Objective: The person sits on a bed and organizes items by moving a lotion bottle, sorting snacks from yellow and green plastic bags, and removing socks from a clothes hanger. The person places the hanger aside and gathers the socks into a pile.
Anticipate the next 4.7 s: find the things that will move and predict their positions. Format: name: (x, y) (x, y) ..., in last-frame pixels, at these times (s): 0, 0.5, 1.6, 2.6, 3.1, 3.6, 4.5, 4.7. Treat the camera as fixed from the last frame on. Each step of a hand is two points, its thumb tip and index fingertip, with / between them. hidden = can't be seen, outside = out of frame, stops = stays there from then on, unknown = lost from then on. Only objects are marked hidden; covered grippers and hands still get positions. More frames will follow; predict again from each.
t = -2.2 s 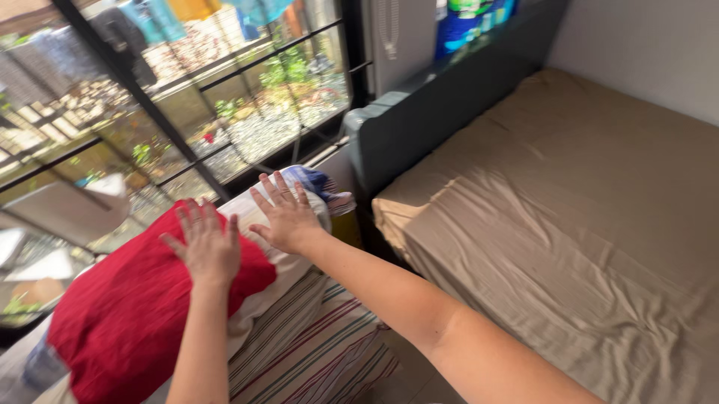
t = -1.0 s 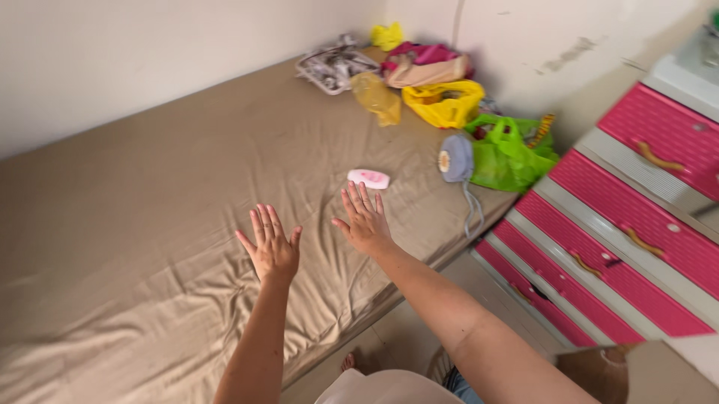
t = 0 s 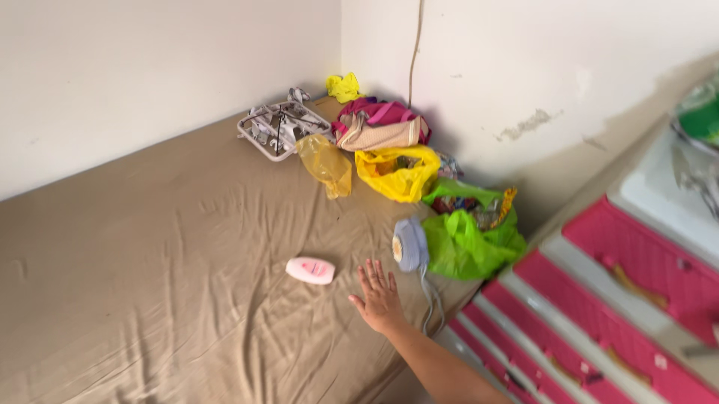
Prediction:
pink lotion bottle: (310, 270) (310, 270) (338, 261) (331, 214) (350, 202) (328, 204) (207, 165) (222, 170)
blue-gray striped hat: (410, 244) (410, 244) (410, 244) (410, 244) (410, 244) (410, 244) (358, 207) (322, 172)
left hand: (302, 359)/(290, 362) (298, 354)/(285, 358) (339, 242)/(317, 252) (335, 210)/(318, 216) (356, 195)/(340, 198) (333, 197)/(328, 198) (210, 156)/(201, 157) (240, 167)/(230, 154)
right hand: (351, 297)/(361, 267) (372, 255)/(378, 232) (373, 222)/(383, 207) (372, 187)/(377, 174) (375, 185)/(384, 172) (354, 180)/(369, 169) (370, 215)/(380, 208) (349, 199)/(359, 190)

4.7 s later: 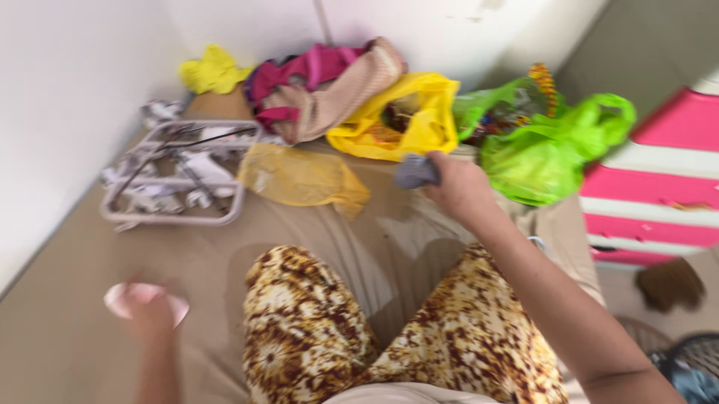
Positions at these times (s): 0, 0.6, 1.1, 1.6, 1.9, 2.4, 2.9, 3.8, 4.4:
pink lotion bottle: (146, 304) (173, 323) stops
blue-gray striped hat: (418, 172) outside (110, 347) stops
large yellow plastic bag: (398, 117) (398, 117) (398, 117) (437, 129) (444, 132) (498, 107) (536, 201) (428, 213) (423, 196)
left hand: (176, 275)/(138, 271) outside (265, 280)/(229, 257) (388, 168)/(376, 151) (383, 166)/(372, 163) (340, 120)/(334, 93) (314, 195)/(301, 182) (420, 217)/(428, 208) (412, 214)/(412, 195)
right hand: (429, 188)/(431, 161) (245, 308)/(205, 287) (433, 205)/(437, 170) (434, 201)/(431, 170) (447, 213)/(440, 208) (536, 205)/(547, 169) (543, 203)/(574, 170) (491, 231)/(515, 202) (484, 235)/(488, 214)

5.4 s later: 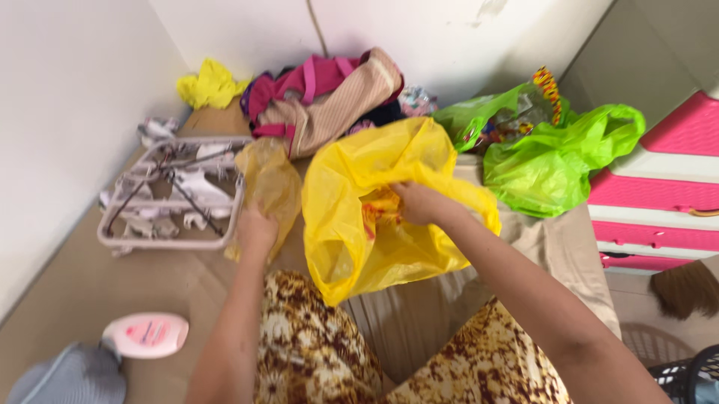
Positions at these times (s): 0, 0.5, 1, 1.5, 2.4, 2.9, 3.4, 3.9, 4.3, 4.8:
large yellow plastic bag: (388, 208) (388, 154) (396, 149) (398, 148) (429, 178) stops
small translucent yellow plastic bag: (267, 193) (267, 193) (267, 193) (266, 183) (334, 215) (372, 228) (403, 199) (393, 198) (384, 206) (354, 242)
crumpled clear plastic wrapper: hidden hidden (377, 168) (373, 160) (440, 218) (429, 225) (467, 226) (461, 231) (458, 228) (450, 236)
left hand: (273, 211)/(264, 202) (359, 188)/(366, 142) (349, 183)/(352, 139) (286, 242)/(263, 207) (348, 149)/(354, 158) (370, 170)/(368, 188) (328, 215)/(321, 222) (323, 208)/(320, 204) (293, 207)/(273, 198) (416, 205)/(391, 204)
right hand: (400, 213)/(388, 186) (417, 179)/(413, 143) (444, 190)/(435, 162) (385, 162)/(382, 153) (439, 172)/(420, 165) (435, 187)/(428, 193) (479, 199)/(465, 191) (485, 189)/(461, 191) (468, 199)/(476, 200) (406, 232)/(412, 222)

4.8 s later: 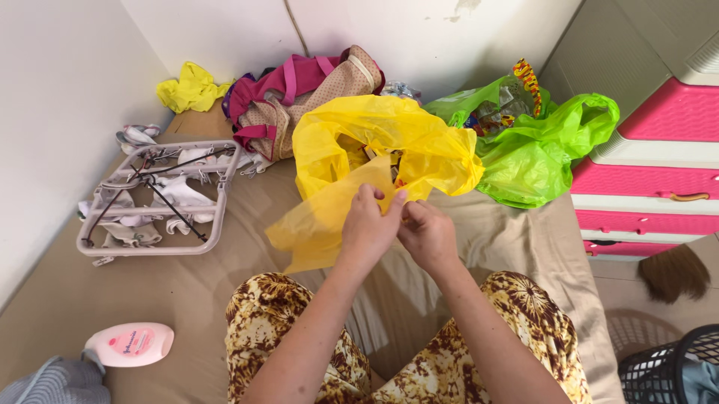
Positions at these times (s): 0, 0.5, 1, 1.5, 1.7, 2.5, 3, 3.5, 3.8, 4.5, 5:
small translucent yellow plastic bag: (328, 218) (323, 223) (326, 222) (335, 227) (336, 223) (386, 226) (408, 272) (398, 230) (406, 234) (415, 249) (377, 242)
crumpled clear plastic wrapper: (440, 229) (429, 239) (413, 259) (427, 256) (426, 252) (444, 245) (405, 202) hidden hidden hidden hidden
green plastic bag of snacks: (541, 153) (541, 153) (541, 153) (541, 153) (541, 153) (541, 153) (541, 153) (541, 153) (541, 153) (539, 164) (525, 214)
left hand: (403, 196)/(379, 198) (398, 214)/(378, 223) (406, 203)/(397, 228) (414, 225)/(401, 220) (388, 201)/(384, 202) (371, 238)/(375, 192) (408, 240)/(397, 212) (394, 262)/(406, 215) (391, 234)/(391, 200) (408, 241)/(406, 219) (472, 216)/(464, 212)
right hand: (395, 225)/(401, 214) (421, 210)/(428, 184) (401, 229)/(403, 232) (412, 224)/(416, 230) (416, 222)/(419, 227) (434, 219)/(440, 218) (407, 216)/(413, 198) (392, 239)/(398, 234) (404, 251)/(398, 231) (540, 212)/(540, 210) (448, 309)/(453, 287)

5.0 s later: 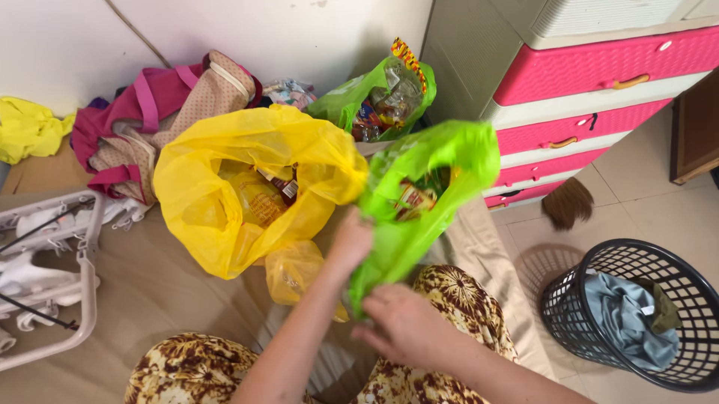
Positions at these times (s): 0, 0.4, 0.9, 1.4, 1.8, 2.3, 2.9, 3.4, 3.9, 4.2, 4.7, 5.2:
green plastic bag of snacks: (418, 204) (363, 224) (398, 216) (402, 223) (393, 214) (399, 215) (398, 213) (384, 221) (384, 232) (384, 234) (380, 231) (386, 233)
left hand: (374, 214)/(367, 210) (288, 193)/(276, 187) (401, 242)/(408, 225) (366, 276)/(372, 230) (379, 208)/(389, 189) (358, 209)/(366, 175) (386, 249)/(401, 206) (361, 265)/(361, 258) (358, 295)/(352, 285) (359, 301)/(352, 287) (361, 299)/(354, 286) (359, 294)/(353, 285)
right hand: (364, 331)/(364, 306) (393, 224)/(380, 200) (471, 249)/(430, 188) (480, 254)/(464, 232) (426, 209)/(414, 193) (460, 212)/(444, 173) (435, 223)/(430, 190) (429, 233)/(420, 221) (388, 246)/(360, 235) (428, 246)/(426, 228) (374, 251)/(351, 230) (420, 273)/(405, 272)

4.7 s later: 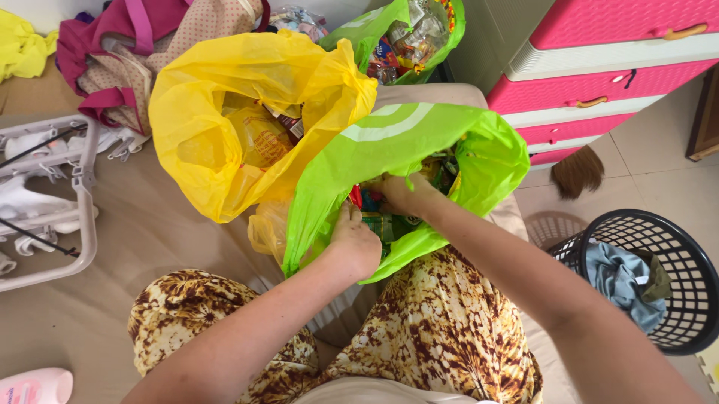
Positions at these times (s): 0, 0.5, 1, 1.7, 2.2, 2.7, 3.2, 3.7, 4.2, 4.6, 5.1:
green plastic bag of snacks: (399, 185) (405, 187) (425, 174) (413, 163) (415, 166) (447, 169) (437, 160) (440, 160) (445, 181) (421, 185) (419, 195)
left hand: (365, 255)/(358, 241) (363, 249)/(357, 239) (392, 152)/(396, 137) (416, 98)/(399, 76) (413, 90)/(402, 61) (431, 103)/(429, 63) (428, 105)/(430, 72) (432, 115)/(434, 76) (427, 125)/(428, 82) (391, 186)/(405, 141) (369, 231)/(370, 232)
right hand: (382, 208)/(362, 184) (426, 236)/(410, 233) (490, 207)/(490, 199) (412, 170)/(410, 130) (404, 234)/(371, 200) (476, 214)/(462, 190) (442, 192)/(461, 137) (425, 197)/(414, 184) (429, 264)/(405, 250) (420, 204)/(407, 196) (366, 220)/(348, 181)

